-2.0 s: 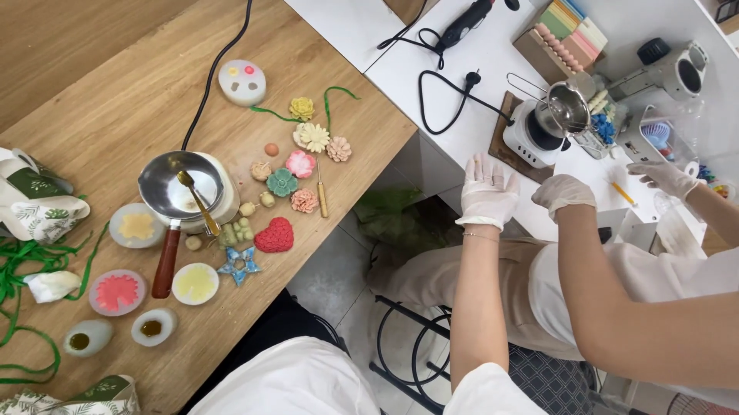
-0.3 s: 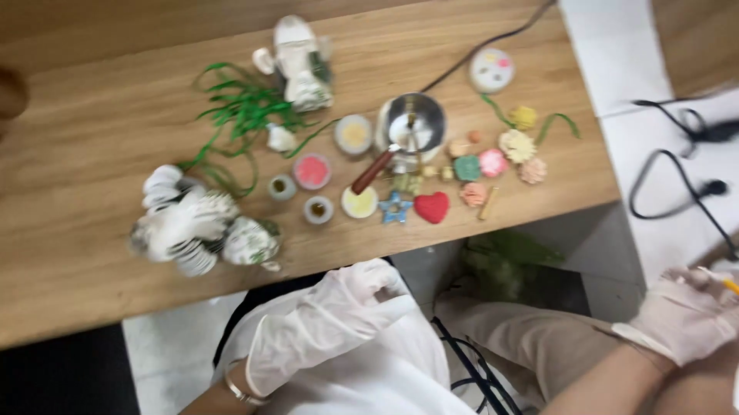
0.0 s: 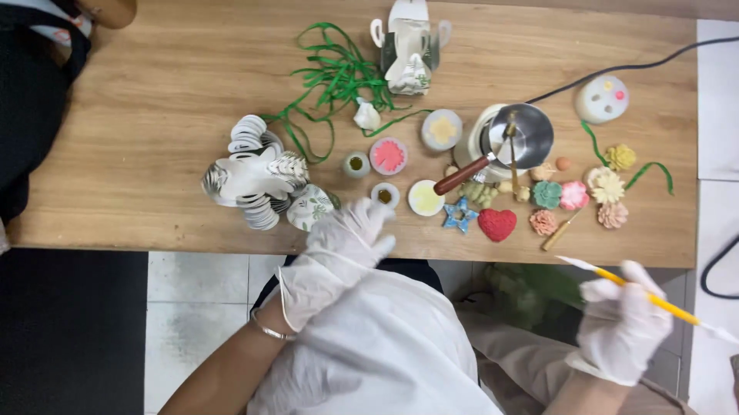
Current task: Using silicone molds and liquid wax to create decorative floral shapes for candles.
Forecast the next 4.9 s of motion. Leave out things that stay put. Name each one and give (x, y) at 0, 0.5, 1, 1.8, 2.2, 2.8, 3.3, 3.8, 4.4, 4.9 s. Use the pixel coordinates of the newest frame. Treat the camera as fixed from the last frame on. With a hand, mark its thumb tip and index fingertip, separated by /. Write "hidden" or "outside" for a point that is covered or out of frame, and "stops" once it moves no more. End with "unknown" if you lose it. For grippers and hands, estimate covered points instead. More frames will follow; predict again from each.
yellow-handled sculpting tool: (649, 297) (308, 220) (340, 205) (327, 187) (329, 179) (326, 172) (326, 167) (328, 160) (326, 167) (323, 171)
folded leaf-print gift box: (311, 207) (311, 207) (311, 207) (311, 207) (311, 207) (284, 211) (287, 213) (286, 215) (279, 190) (278, 178)
stack of flat leaf-print boxes: (254, 174) (254, 174) (254, 174) (254, 174) (254, 174) (254, 174) (254, 174) (254, 174) (226, 158) (219, 149)
left hand: (396, 244)/(390, 228) (331, 227)/(322, 207) (326, 216)/(319, 204) (327, 233)/(326, 227) (323, 241)/(319, 229) (323, 230)/(312, 218) (330, 223)/(319, 197) (331, 236)/(327, 204) (331, 199)/(314, 168) (323, 187)/(322, 178)
right hand: (654, 292)/(640, 284) (368, 249)/(346, 225) (361, 227)/(365, 204) (343, 222)/(345, 180) (342, 203)/(349, 176) (340, 188)/(338, 179) (339, 186)/(343, 170) (327, 188)/(352, 150) (338, 188)/(350, 162) (336, 193)/(342, 163)

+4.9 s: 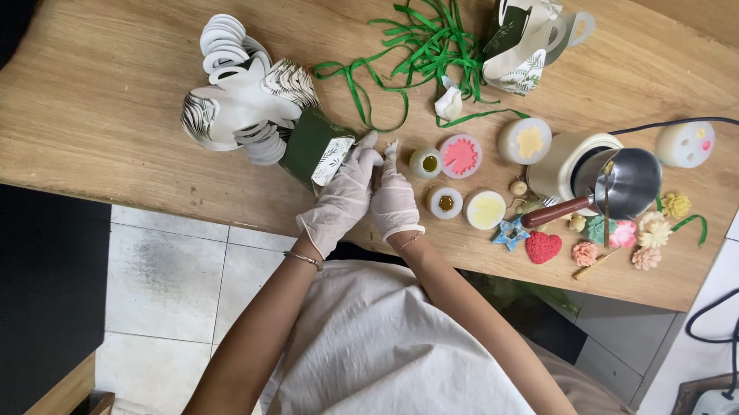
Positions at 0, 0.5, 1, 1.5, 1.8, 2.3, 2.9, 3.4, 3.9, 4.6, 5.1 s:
yellow-handled sculpting tool: (390, 171) (393, 180) (436, 198) (445, 182) (445, 184) (449, 191) (462, 168) (449, 162) (444, 166) (443, 172) (456, 181)
folded leaf-print gift box: (320, 152) (298, 156) (299, 169) stops
stack of flat leaf-print boxes: (248, 98) (230, 97) stops
left hand: (372, 175)/(374, 165) (363, 175)/(363, 146) (403, 165)/(390, 144) (417, 189)/(416, 130) (420, 182)/(417, 135) stops
right hand: (381, 180)/(395, 146) (390, 185)/(392, 159) (429, 202)/(432, 193) (442, 196)/(444, 177) (444, 200)/(444, 177) (449, 205)/(446, 192) (467, 175)/(471, 157) (451, 171)/(450, 159) (448, 175)/(443, 159) (447, 179)/(440, 162) (454, 188)/(454, 171)

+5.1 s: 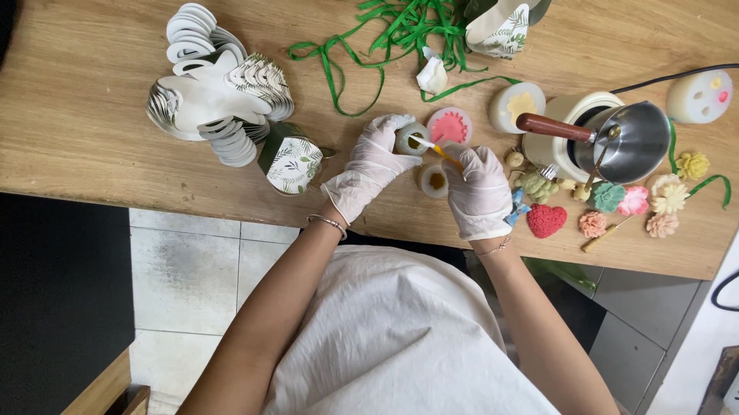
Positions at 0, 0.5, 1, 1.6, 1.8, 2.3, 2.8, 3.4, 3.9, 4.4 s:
yellow-handled sculpting tool: (449, 159) (444, 174) (452, 162) (438, 141) (431, 142) (432, 136) (436, 138) (436, 147) (434, 156) (440, 156)
right hand: (448, 167)/(446, 148) (438, 183)/(440, 165) (465, 160)/(468, 153) (464, 136)/(466, 133) (450, 131)/(452, 130) (458, 119)/(464, 114) (452, 127)/(457, 128) (440, 151)/(454, 148) (438, 156)/(450, 156) (452, 150)/(464, 156)

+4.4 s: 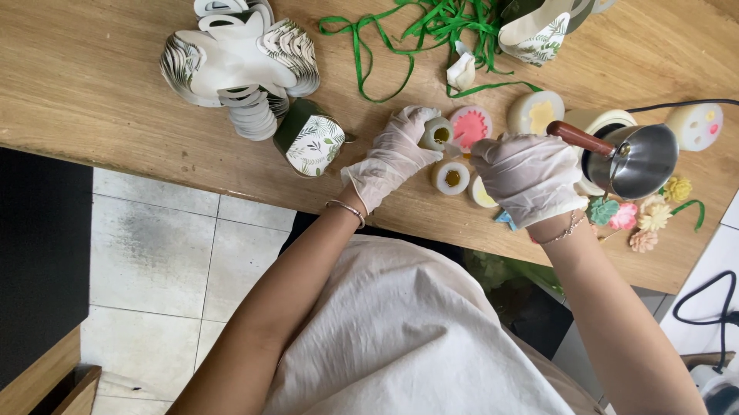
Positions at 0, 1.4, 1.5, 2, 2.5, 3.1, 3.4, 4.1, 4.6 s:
yellow-handled sculpting tool: (471, 156) (512, 190) (512, 206) (486, 220) (461, 187) (512, 256) (511, 251) (508, 254) (498, 246)
left hand: (438, 155)/(433, 110) (431, 166)/(434, 108) (427, 173)/(431, 107) (366, 216)/(375, 172) (373, 225)/(383, 179) (439, 207)/(470, 151) (437, 201)/(465, 155) (438, 197)/(455, 170) (425, 208)/(439, 185)
right hand: (485, 150)/(496, 159) (504, 201)/(507, 181) (506, 216)/(508, 196) (461, 220)/(497, 192) (434, 211)/(481, 153) (489, 250)/(526, 232) (497, 247)/(514, 227) (494, 249)/(514, 234) (490, 246)/(506, 228)

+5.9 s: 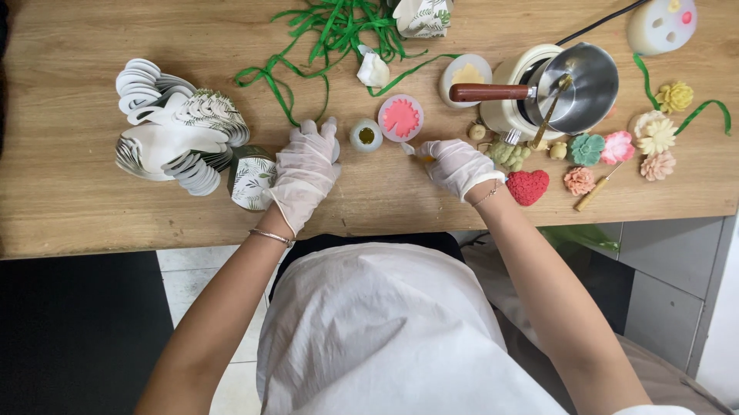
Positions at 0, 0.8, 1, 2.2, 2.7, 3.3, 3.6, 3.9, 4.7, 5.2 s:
yellow-handled sculpting tool: (431, 161) (418, 154) (413, 155) (552, 144) (587, 137) (588, 130) (592, 128) (594, 139) (622, 116) (621, 114)
left hand: (338, 170)/(331, 123) (353, 208)/(327, 143) (351, 212)/(323, 154) (527, 113)/(532, 106) (591, 74)/(587, 86) (586, 92)/(584, 84) (596, 78)/(588, 79) (572, 72)/(567, 81) (574, 86)/(590, 84) (571, 94)/(587, 88)
right hand: (431, 165)/(420, 151) (427, 160)/(407, 151) (419, 159)/(405, 154) (534, 155)/(533, 129) (559, 142)/(564, 118) (559, 132)/(568, 109) (565, 132)/(578, 105) (572, 140)/(570, 120) (592, 125)/(592, 107) (594, 127)/(599, 98)

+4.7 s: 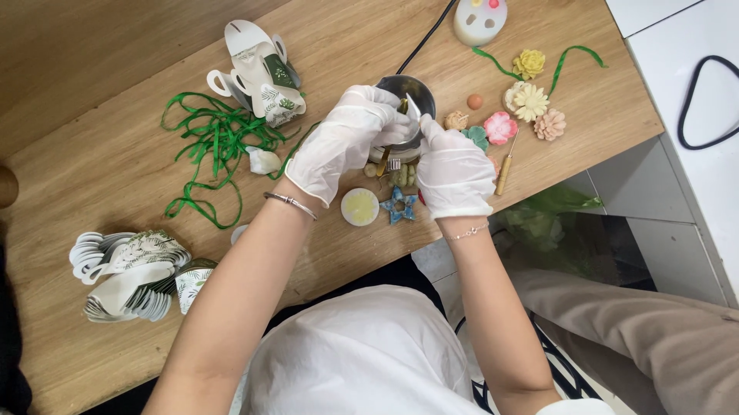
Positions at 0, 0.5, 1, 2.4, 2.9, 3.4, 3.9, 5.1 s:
yellow-handled sculpting tool: (428, 130) (409, 136) (428, 136) (326, 259) stops
round flower mold with pink wax: hidden hidden hidden (303, 214) (304, 255) (308, 258) (308, 258) (308, 234)
left hand: (399, 118)/(409, 111) (385, 130)/(404, 117) (371, 138)/(389, 113) (317, 232)/(298, 194) (311, 246)/(308, 221) (289, 226)/(303, 232) (286, 225)/(301, 222) (278, 232)/(281, 207)
right hand: (424, 142)/(419, 128) (414, 148)/(406, 125) (427, 149)/(419, 137) (339, 227)/(339, 211) (338, 230)/(328, 227) (334, 226)/(324, 224) (335, 225)/(326, 222) (345, 202)/(338, 207)

